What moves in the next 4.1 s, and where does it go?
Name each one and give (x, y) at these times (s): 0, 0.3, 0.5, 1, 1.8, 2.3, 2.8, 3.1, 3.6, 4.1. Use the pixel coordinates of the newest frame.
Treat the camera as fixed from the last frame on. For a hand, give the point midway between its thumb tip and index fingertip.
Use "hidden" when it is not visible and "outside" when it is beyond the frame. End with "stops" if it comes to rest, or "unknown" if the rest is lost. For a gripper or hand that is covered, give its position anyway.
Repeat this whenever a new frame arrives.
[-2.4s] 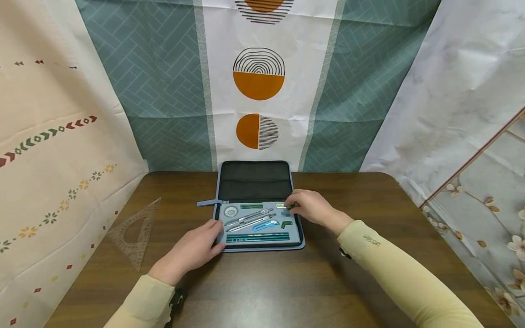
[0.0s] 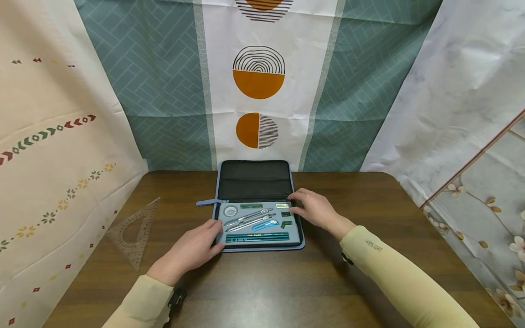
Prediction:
left hand: (221, 239) (220, 238) (221, 238) (221, 238) (221, 237) (221, 236) (220, 236) (220, 236) (201, 235) (151, 227)
right hand: (287, 205) (287, 197) (288, 190) (289, 185) (290, 188) (293, 189) (294, 191) stops

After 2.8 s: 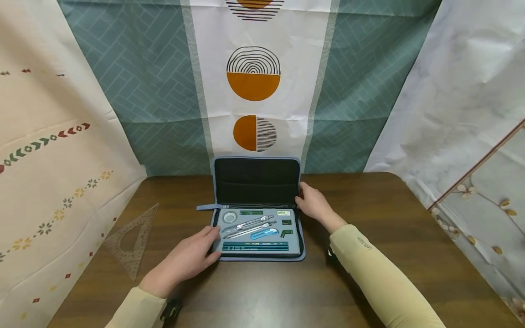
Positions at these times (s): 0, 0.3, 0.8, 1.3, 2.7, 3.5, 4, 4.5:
clear plastic set square: (132, 241) (132, 241) (132, 241) (138, 233) hidden hidden hidden (158, 234)
left hand: (217, 243) (217, 243) (198, 242) (147, 234) unknown

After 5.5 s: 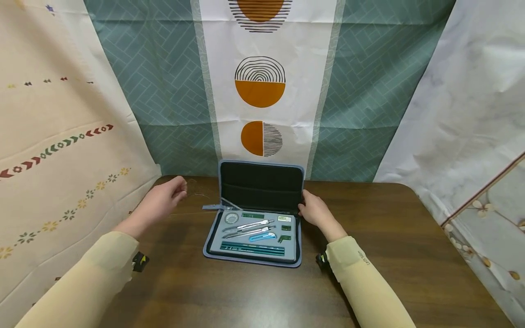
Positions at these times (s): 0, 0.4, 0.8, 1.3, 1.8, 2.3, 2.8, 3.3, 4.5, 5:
clear plastic set square: (203, 198) (236, 189) (253, 180) (264, 174) (265, 174) (266, 178) (267, 183) (263, 184) (258, 191) hidden
left hand: (182, 195) (211, 181) (232, 172) (244, 164) (245, 163) (246, 168) (252, 171) (248, 179) (240, 167) (232, 184)

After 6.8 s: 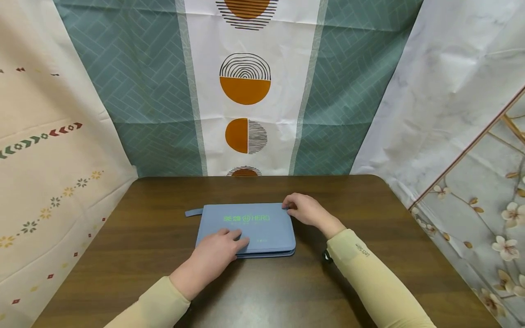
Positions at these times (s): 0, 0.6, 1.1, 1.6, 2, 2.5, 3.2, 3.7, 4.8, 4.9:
right hand: (284, 211) (288, 208) (288, 206) (288, 205) (288, 207) (292, 212) (296, 213) (296, 220) (303, 249) (303, 251)

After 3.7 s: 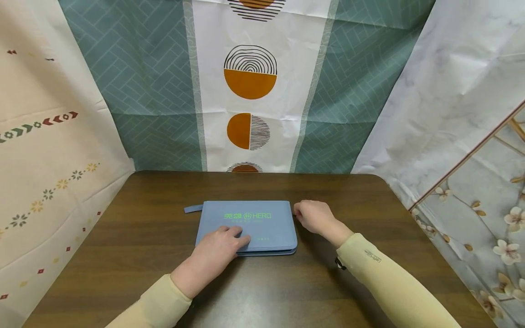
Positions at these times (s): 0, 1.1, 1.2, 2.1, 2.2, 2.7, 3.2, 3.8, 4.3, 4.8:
left hand: (237, 249) (238, 249) (238, 249) (238, 249) (238, 248) (238, 247) (247, 248) (225, 247) stops
right hand: (298, 218) (306, 248) (305, 250) (299, 252) (301, 249) (302, 241) (301, 219) (299, 211) (300, 218) (297, 229)

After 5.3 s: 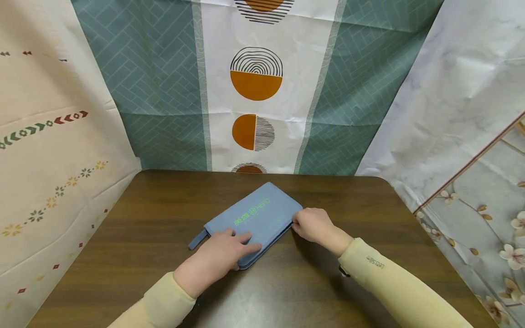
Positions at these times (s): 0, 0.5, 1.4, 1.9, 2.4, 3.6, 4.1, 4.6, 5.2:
left hand: (246, 261) (245, 249) (255, 252) (255, 252) (255, 253) (255, 252) (254, 253) (253, 262) (254, 256)
right hand: (298, 227) (295, 213) (286, 202) (287, 209) (289, 220) (293, 257) (293, 259) (299, 241) (288, 219)

